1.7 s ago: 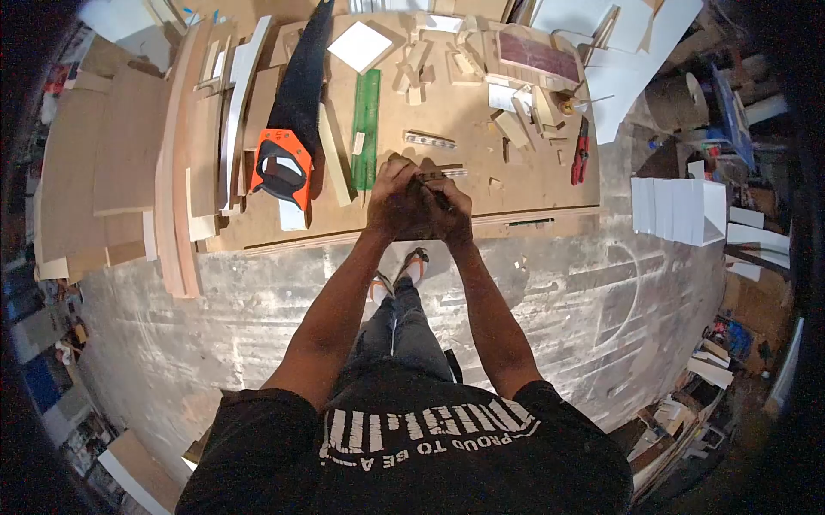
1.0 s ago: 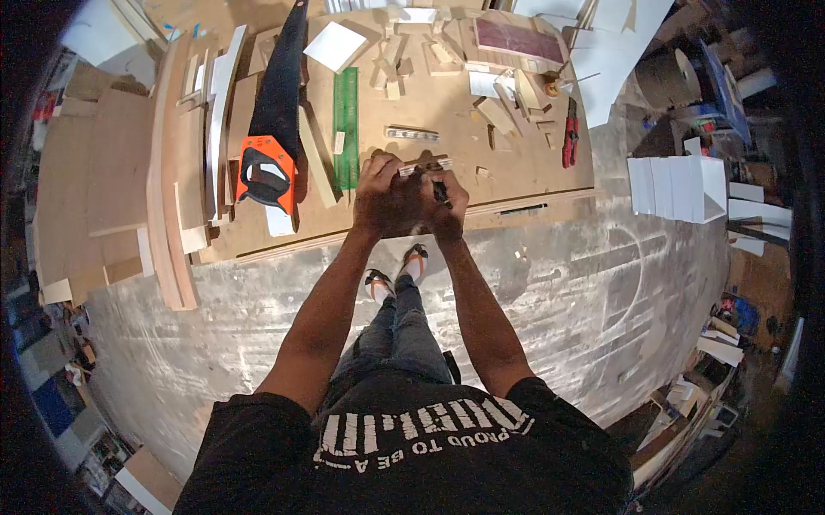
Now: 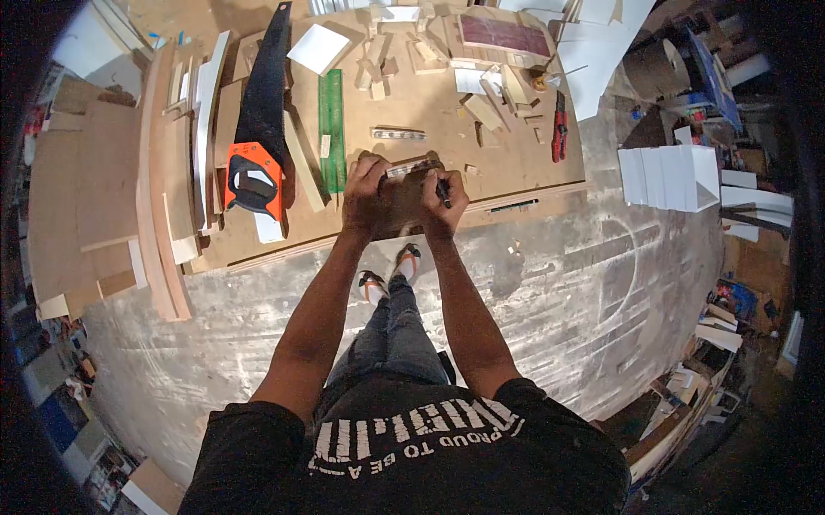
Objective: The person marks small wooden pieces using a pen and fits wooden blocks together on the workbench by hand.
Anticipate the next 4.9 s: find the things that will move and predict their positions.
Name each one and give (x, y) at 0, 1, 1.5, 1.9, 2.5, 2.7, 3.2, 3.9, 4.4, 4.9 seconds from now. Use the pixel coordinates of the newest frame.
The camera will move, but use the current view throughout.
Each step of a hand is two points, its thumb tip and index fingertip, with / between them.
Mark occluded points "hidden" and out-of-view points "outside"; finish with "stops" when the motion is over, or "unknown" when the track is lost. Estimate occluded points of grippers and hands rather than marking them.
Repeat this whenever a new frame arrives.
small wooden strip with pen marks: (411, 166) (411, 166) (410, 166) (410, 169) (411, 167) (406, 171) (408, 172) (415, 129) (438, 133) (444, 92)
small wooden strip with pen marks: (398, 134) (398, 134) (398, 134) (398, 134) (398, 134) (398, 134) (398, 134) (416, 120) (428, 129) (429, 94)
black pen: (443, 192) (420, 203) (431, 200) (440, 200) (461, 199) (498, 233) (453, 197) (450, 135) hidden hidden
left hand: (391, 181)/(389, 167) (394, 178)/(389, 169) (391, 178)/(388, 166) (390, 180)/(389, 167) (388, 180)/(388, 165) (383, 178)/(384, 157) (381, 176)/(380, 151) (397, 129)/(398, 112) (432, 114)/(420, 109) (404, 141)/(395, 134)
right hand: (435, 171)/(436, 181) (404, 186)/(407, 188) (418, 181)/(421, 188) (430, 179)/(432, 186) (462, 176)/(457, 176) (495, 210)/(494, 200) (448, 206)/(453, 175) (439, 141)/(441, 104) (433, 141)/(446, 117) (438, 123)/(456, 103)

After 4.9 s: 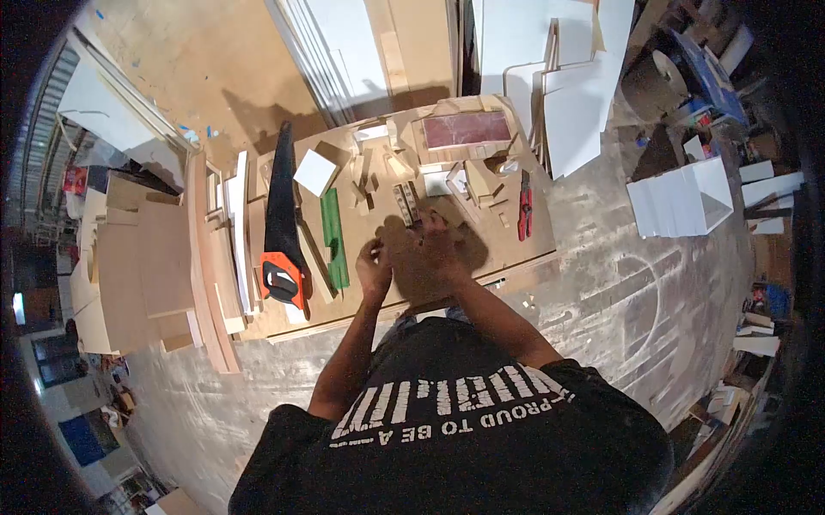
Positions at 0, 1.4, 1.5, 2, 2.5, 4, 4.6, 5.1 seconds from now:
small wooden strip with pen marks: (412, 202) (382, 174) stops
small wooden strip with pen marks: (402, 205) (374, 177) stops
small pale wooden block: (327, 254) (327, 254) (327, 254) (327, 254) (327, 254) (324, 256) (369, 266) (384, 273)
rectangular wooden block: (450, 212) (450, 212) (450, 212) (450, 212) (450, 212) (409, 236) hidden hidden
left hand: (385, 248)/(380, 240) (382, 279)/(385, 272) (408, 276)/(410, 269) (436, 274)/(441, 271) (433, 280)/(436, 284) (335, 253)/(324, 243) (369, 272)/(367, 254) (381, 275)/(381, 264)
right hand: (408, 231)/(422, 211) (469, 280)/(472, 278) (461, 275)/(463, 271) (452, 281)/(441, 277) (452, 292)/(438, 281) (419, 251)/(415, 236) (382, 278)/(378, 258) (396, 281)/(397, 266)

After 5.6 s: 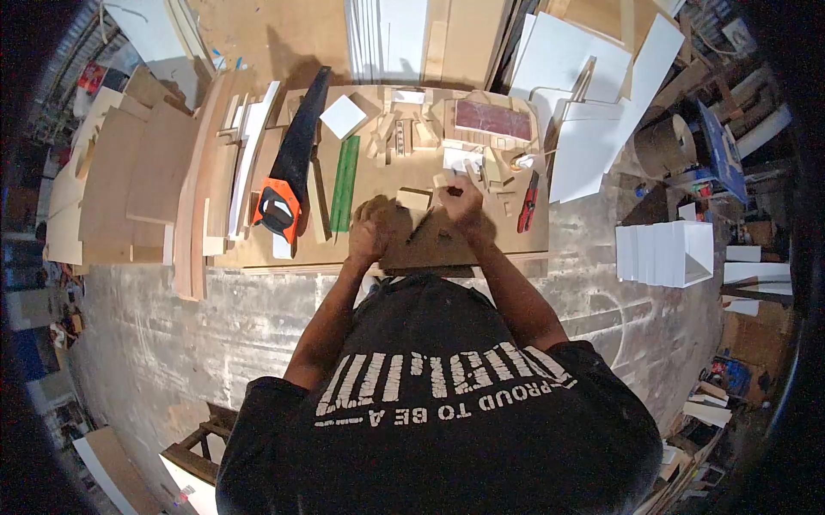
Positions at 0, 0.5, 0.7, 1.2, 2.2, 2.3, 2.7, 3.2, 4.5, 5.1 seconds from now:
small pale wooden block: (442, 180) (427, 153) (427, 159) stops
short flat wooden stick: hidden hidden hidden hidden hidden hidden hidden (436, 131) (427, 121) (455, 136)
left hand: (391, 230)/(386, 205) (383, 234)/(383, 207) (383, 234)/(384, 206) (384, 239)/(385, 204) (386, 241)/(384, 204) (386, 240)/(385, 203) (385, 240)/(384, 205) (385, 241)/(384, 206) (386, 240)/(384, 204) (391, 209)/(390, 193)
right hand: (438, 190)/(448, 187) (422, 161)/(433, 157) (424, 167)/(435, 164) (423, 164)/(434, 157) (425, 147)/(425, 108) (428, 151)/(427, 110) (428, 148)/(434, 107) (441, 164)/(448, 154) (423, 136)/(431, 133) (464, 145)/(467, 142)

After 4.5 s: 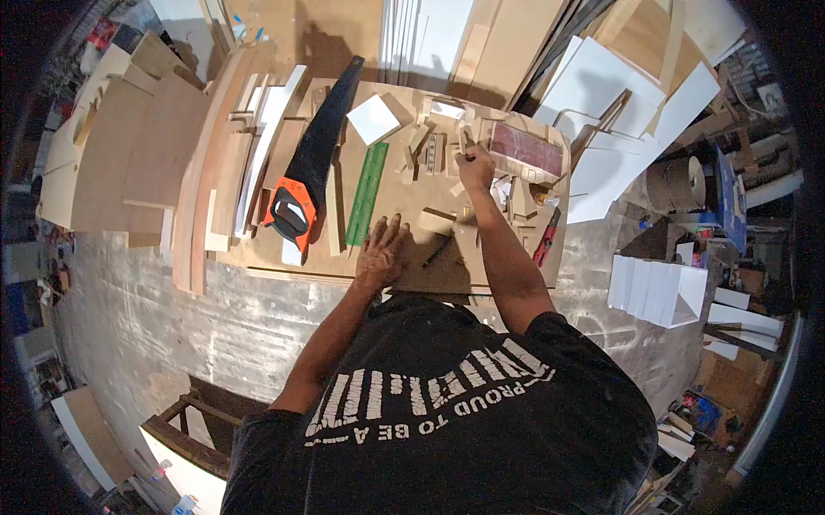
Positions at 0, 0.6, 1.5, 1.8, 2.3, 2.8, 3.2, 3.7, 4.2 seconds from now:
short flat wooden stick: (463, 142) (490, 163) (480, 155) hidden hidden hidden hidden hidden hidden
left hand: (402, 260)/(406, 225) (413, 231)/(414, 213) (462, 173)/(457, 163) (457, 152)/(452, 149) (461, 151)/(453, 142) (463, 153)/(456, 146) (465, 152)/(458, 143) (462, 148)/(457, 142) (459, 149)/(453, 145)
right hand: (456, 156)/(465, 154) (496, 174)/(499, 170) (482, 164)/(488, 159) (466, 158)/(468, 152) (463, 175)/(470, 167) (466, 165)/(470, 168) (460, 163)/(467, 169) (455, 157)/(466, 164) (454, 165)/(466, 167)

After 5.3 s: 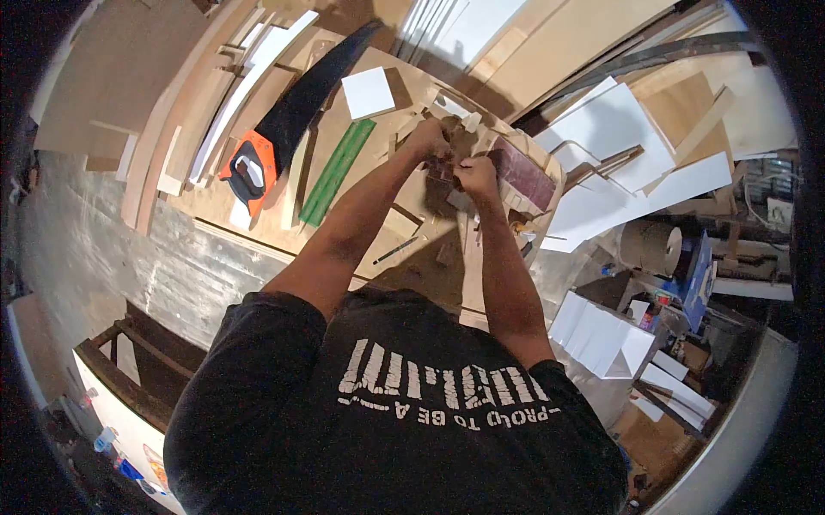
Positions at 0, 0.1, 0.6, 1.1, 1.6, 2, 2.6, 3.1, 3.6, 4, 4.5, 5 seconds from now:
small pale wooden block: hidden hidden hidden hidden hidden hidden hidden (448, 184) (427, 199) (421, 236) (416, 256) (393, 265)
left hand: (452, 152)/(439, 143) (450, 154)/(439, 143) (449, 153)/(443, 144) (451, 156)/(442, 147) (451, 155)/(440, 149) (451, 154)/(447, 144) (445, 148)/(441, 140) (369, 203)/(367, 190) (406, 211)/(404, 206) (419, 242)/(418, 237) (423, 267)/(421, 260) (395, 271)/(389, 259)
right hand: (454, 169)/(461, 169) (456, 169)/(463, 168) (456, 170)/(460, 168) (455, 169)/(453, 166) (452, 171)/(453, 165) (457, 172)/(455, 168) (452, 169)/(450, 165) (450, 169)/(453, 168) (434, 205)/(434, 198) (429, 249)/(429, 239) (430, 278)/(430, 274) (456, 308)/(459, 305)

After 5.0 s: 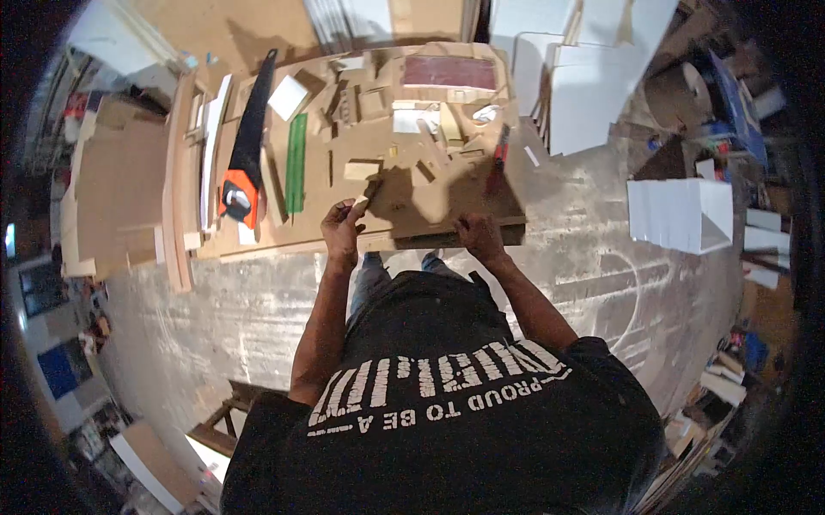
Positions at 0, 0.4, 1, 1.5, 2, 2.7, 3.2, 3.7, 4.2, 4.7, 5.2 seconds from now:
slim black and silver pen: hidden hidden hidden (399, 244) (410, 238) (383, 151) (383, 151) (383, 151) (383, 151) (383, 151) hidden
long thin wooden strip: (393, 234) (361, 236) (298, 212) (207, 208) (174, 199) stops
small pale wooden block: (360, 203) (280, 237) (230, 315) (224, 340) (259, 310) (328, 283) (342, 241) hidden hidden hidden hidden
tiny square wooden piece: hidden hidden hidden hidden hidden hidden (421, 178) (377, 101) (371, 98) stops
left hand: (361, 206)/(355, 201) (281, 241)/(276, 239) (229, 315)/(225, 312) (224, 344)/(222, 342) (260, 307)/(259, 306) (332, 279)/(326, 276) (350, 237)/(345, 235) (333, 206)/(333, 201) (320, 205)/(321, 193) (327, 187)/(327, 172) (325, 173)/(319, 172)
right hand: (455, 221)/(460, 217) (426, 235)/(422, 220) (408, 234)/(412, 225) (193, 214)/(196, 205) (426, 235)/(417, 212) (400, 189)/(395, 182) (417, 185)/(418, 178) (379, 106)/(375, 97) (374, 103)/(368, 93) (371, 106)/(365, 92) (358, 146)/(359, 136)

